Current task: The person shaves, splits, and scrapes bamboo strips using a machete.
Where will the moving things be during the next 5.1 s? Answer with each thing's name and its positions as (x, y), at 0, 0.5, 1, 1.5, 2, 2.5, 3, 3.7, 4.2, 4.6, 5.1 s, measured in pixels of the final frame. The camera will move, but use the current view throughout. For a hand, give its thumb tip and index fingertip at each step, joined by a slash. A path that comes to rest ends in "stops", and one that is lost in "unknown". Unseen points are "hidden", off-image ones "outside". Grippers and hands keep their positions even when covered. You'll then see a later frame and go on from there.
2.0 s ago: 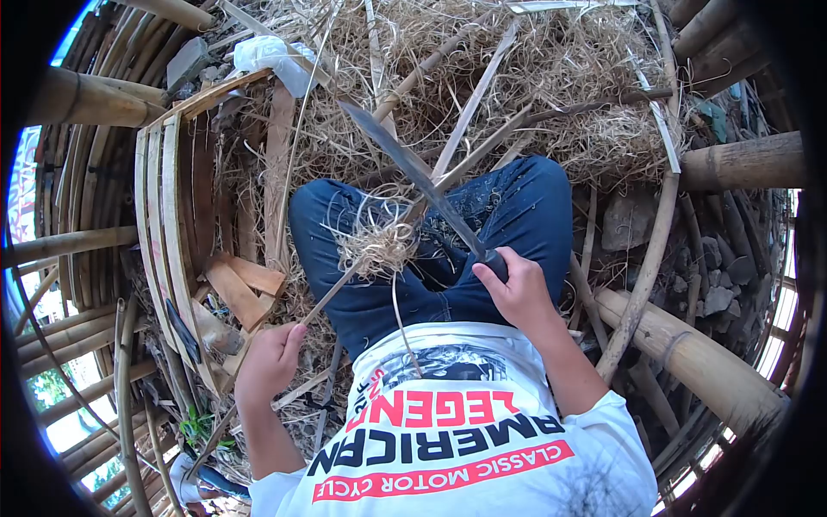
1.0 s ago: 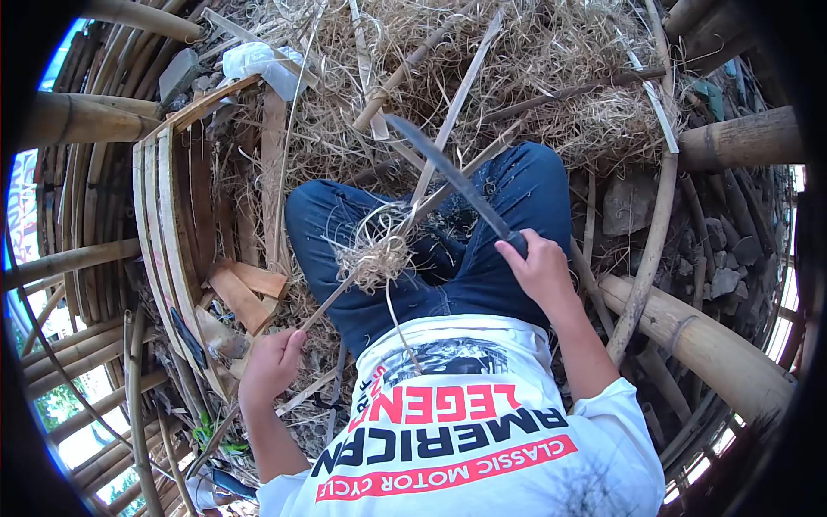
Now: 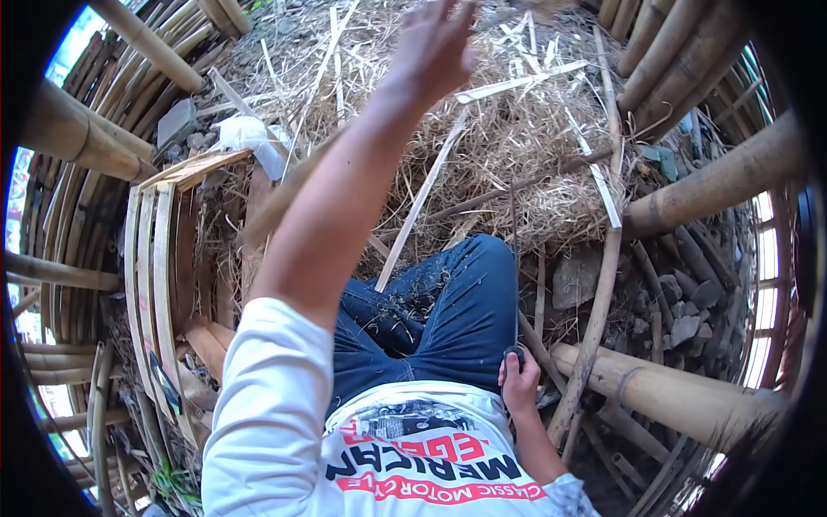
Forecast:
machete with black handle: (514, 265) (496, 276) (487, 284) (479, 288) (433, 240) (429, 259) (413, 276) (437, 268) (514, 240) (498, 255) (416, 265)
thin shaved bamboo strip: (317, 162) (442, 128) stops
long flat bamboo strip: (424, 194) (425, 191) (372, 197) (296, 295) (274, 323) (213, 374) (213, 374) (290, 307) (262, 277) (349, 230) (339, 257)
left hand: (472, 42)/outside (403, 255)/(388, 230) (330, 263)/(338, 273) (220, 448)/(232, 450) (216, 446)/(210, 447) outside/(266, 513) (285, 493)/(287, 444) (221, 412)/(215, 407) (190, 445)/(184, 450) (346, 303)/(318, 269) (309, 364)/(291, 366)
right hand: (508, 352)/(502, 360) (499, 341)/(495, 355) (491, 348)/(489, 357) (481, 355)/(482, 354) (446, 327)/(437, 332) (445, 330)/(437, 338) (429, 342)/(426, 348) (441, 338)/(442, 349) (488, 342)/(476, 338) (484, 351)/(477, 351) (431, 340)/(432, 347)

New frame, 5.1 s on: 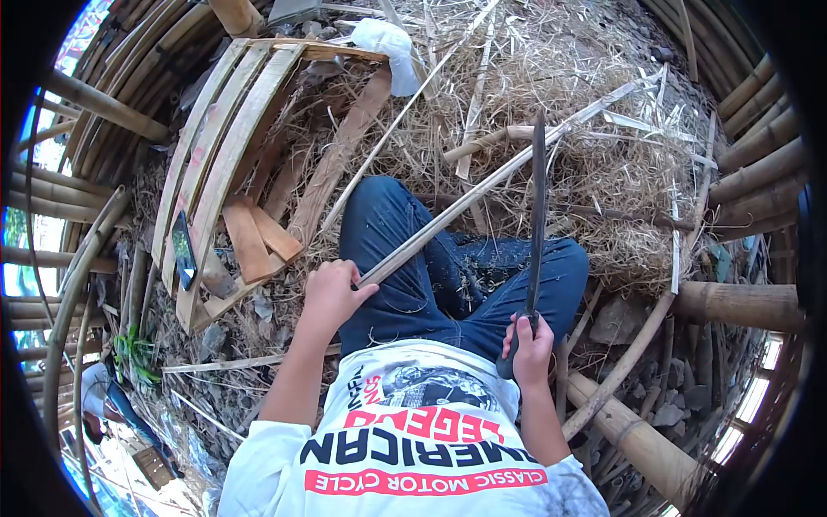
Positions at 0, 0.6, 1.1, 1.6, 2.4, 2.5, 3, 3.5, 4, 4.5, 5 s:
machete with black handle: (536, 239) (415, 226) (396, 260) (426, 240) (432, 235) (420, 256) (440, 234) (436, 234) (446, 241) (442, 240) (463, 236)
long flat bamboo strip: (472, 196) (494, 205) (503, 219) (496, 220) (496, 223) (493, 229) (499, 231) (493, 240) stops
left hand: (372, 290)/(351, 285) (413, 309)/(406, 303) (426, 325)/(420, 320) (422, 327)/(407, 329) (417, 336)/(402, 337) (417, 337)/(404, 339) (414, 344)/(400, 347) (404, 353)/(391, 355) (399, 363)/(387, 363) stops
right hand: (522, 315)/(513, 322) (462, 318)/(476, 308) (454, 329)/(482, 315) (481, 310)/(507, 295) (478, 311)/(507, 298) (476, 319)/(504, 305) (490, 305)/(513, 293) (489, 309)/(513, 295) (495, 302)/(522, 292) (491, 308)/(517, 294) (505, 301)/(531, 286)

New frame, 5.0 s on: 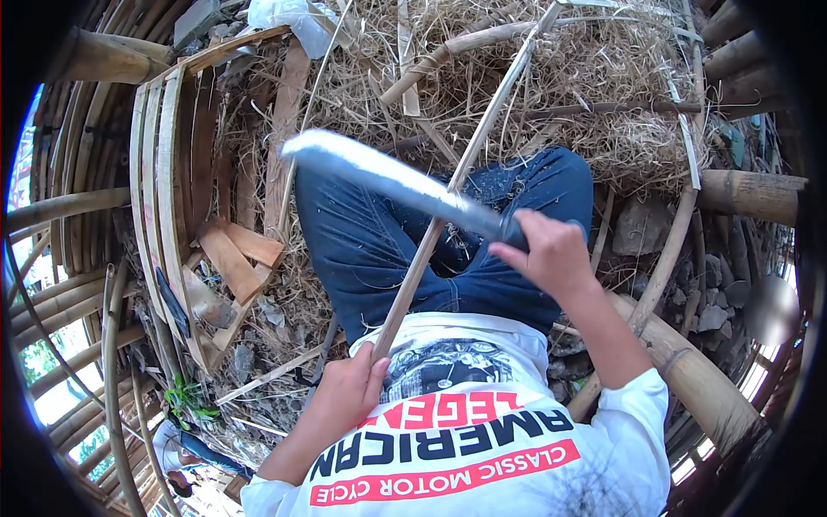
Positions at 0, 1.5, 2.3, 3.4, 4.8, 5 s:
machete with black handle: (416, 190) (445, 165) (448, 160) (451, 155) (478, 121) (487, 88)
long flat bamboo strip: (455, 184) (453, 168) (444, 176) (442, 162) stops
left hand: (382, 361)/(374, 364) (376, 365)/(369, 366) (368, 372)/(365, 365) (347, 373)/(348, 370) (344, 370)/(342, 368) (345, 368)/(341, 367)
right hand: (490, 253)/(519, 226) (509, 218)/(540, 204) (514, 211)/(540, 194) (511, 191)/(537, 175) (532, 160)/(555, 147) (531, 149)/(554, 142)

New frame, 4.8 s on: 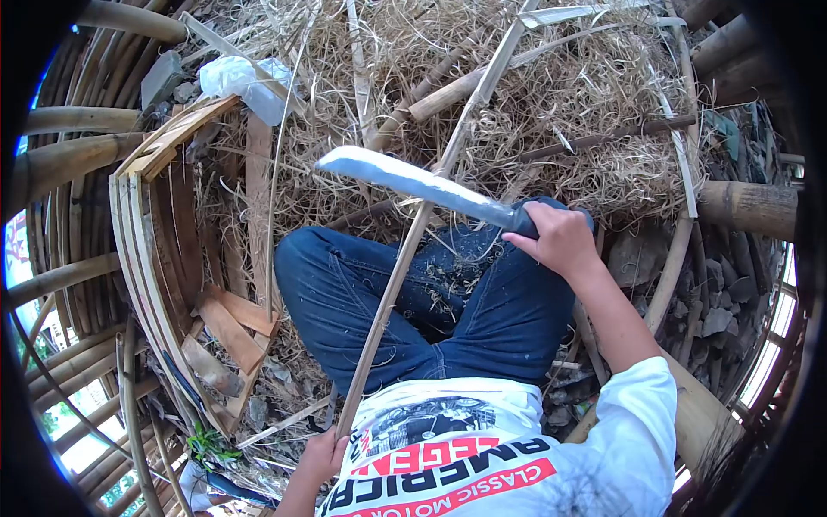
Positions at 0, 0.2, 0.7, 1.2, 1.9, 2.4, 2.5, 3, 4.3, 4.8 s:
machete with black handle: (446, 194) (453, 152) (435, 183) (456, 151) (395, 251) (443, 261) (447, 256) (482, 209) (452, 231) (455, 232)
long flat bamboo strip: (420, 220) (417, 222) (420, 226) (424, 226) (405, 265) (369, 329) (365, 330) (361, 313) (362, 304) (365, 303)
left hand: (346, 438)/(344, 435) (346, 437)/(344, 435) (346, 439)/(343, 435) (345, 438)/(340, 436) (349, 427)/(341, 430) (342, 433)/(333, 437) (338, 432)/(330, 436) (326, 425)/(318, 431) (329, 417)/(321, 422) (330, 413)/(324, 416)
right hand: (507, 232)/(533, 211) (505, 219)/(532, 203) (498, 231)/(525, 214) (514, 207)/(540, 194) (461, 320)/(482, 300) (471, 324)/(476, 328) (486, 307)/(480, 318) (519, 237)/(494, 256) (494, 256)/(469, 275) (489, 264)/(465, 282)

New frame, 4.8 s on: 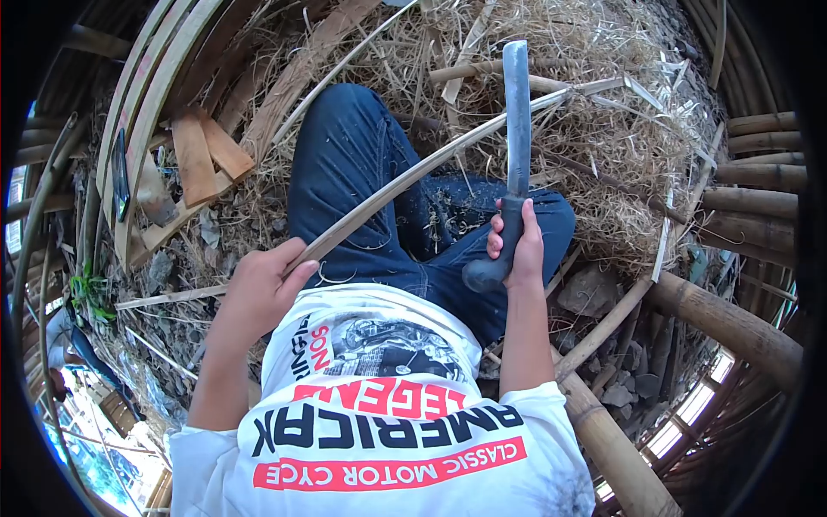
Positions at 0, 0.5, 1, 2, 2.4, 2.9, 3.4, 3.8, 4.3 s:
machete with black handle: (518, 162) (514, 163) (497, 168) (501, 166) (487, 167) (480, 170) (479, 168) (485, 165) (465, 168)
long flat bamboo strip: (433, 160) (432, 157) (425, 155) (431, 152) (431, 151) (430, 148) (426, 145) (423, 146) (420, 141)
left hand: (308, 264)/(293, 268) (312, 256)/(294, 261) (314, 246)/(297, 250) (332, 234)/(312, 237) (336, 232)/(319, 232) (341, 222)/(322, 224) (346, 212)/(327, 213) (347, 210)/(326, 211) (347, 201)/(327, 205)
right hand: (530, 200)/(497, 207) (531, 204)/(498, 212) (522, 210)/(489, 218) (517, 212)/(483, 220) (517, 215)/(483, 223) (508, 218)/(474, 229) (505, 221)/(472, 230) (503, 218)/(468, 228) (491, 225)/(459, 237)

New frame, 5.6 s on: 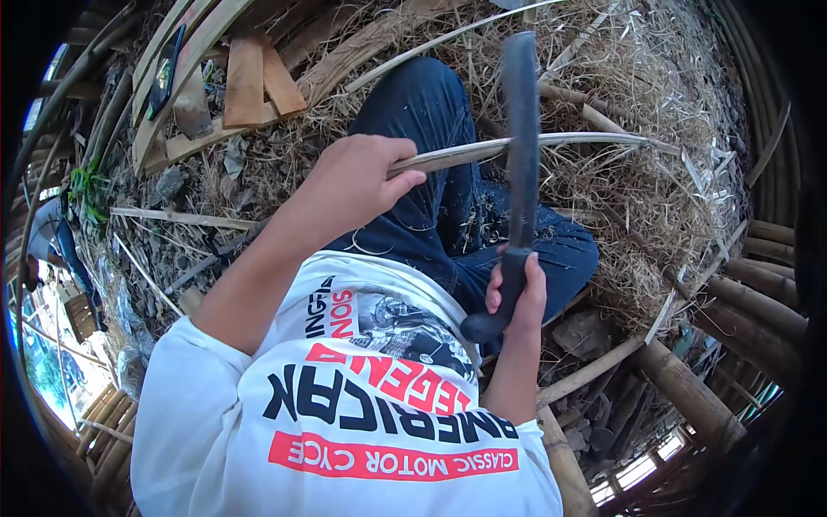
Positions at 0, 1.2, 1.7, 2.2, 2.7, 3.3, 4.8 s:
machete with black handle: (523, 184) (491, 185) (489, 180) (488, 178) (448, 144) (486, 148) (480, 162)
long flat bamboo strip: (501, 145) (502, 139) (500, 134) (498, 134) (527, 176) (508, 182) (514, 195)
left hand: (421, 179)/(402, 168) (420, 170)/(403, 162) (414, 164)/(402, 153) (410, 167)/(394, 160) (422, 214)/(421, 203) (404, 227)/(398, 218) (431, 238)/(421, 230)
right hand: (531, 248)/(496, 248) (514, 250)/(477, 251) (502, 247)/(466, 251) (484, 249)/(470, 245) (463, 273)/(492, 245) (498, 263)/(520, 236) (486, 263)/(506, 240)

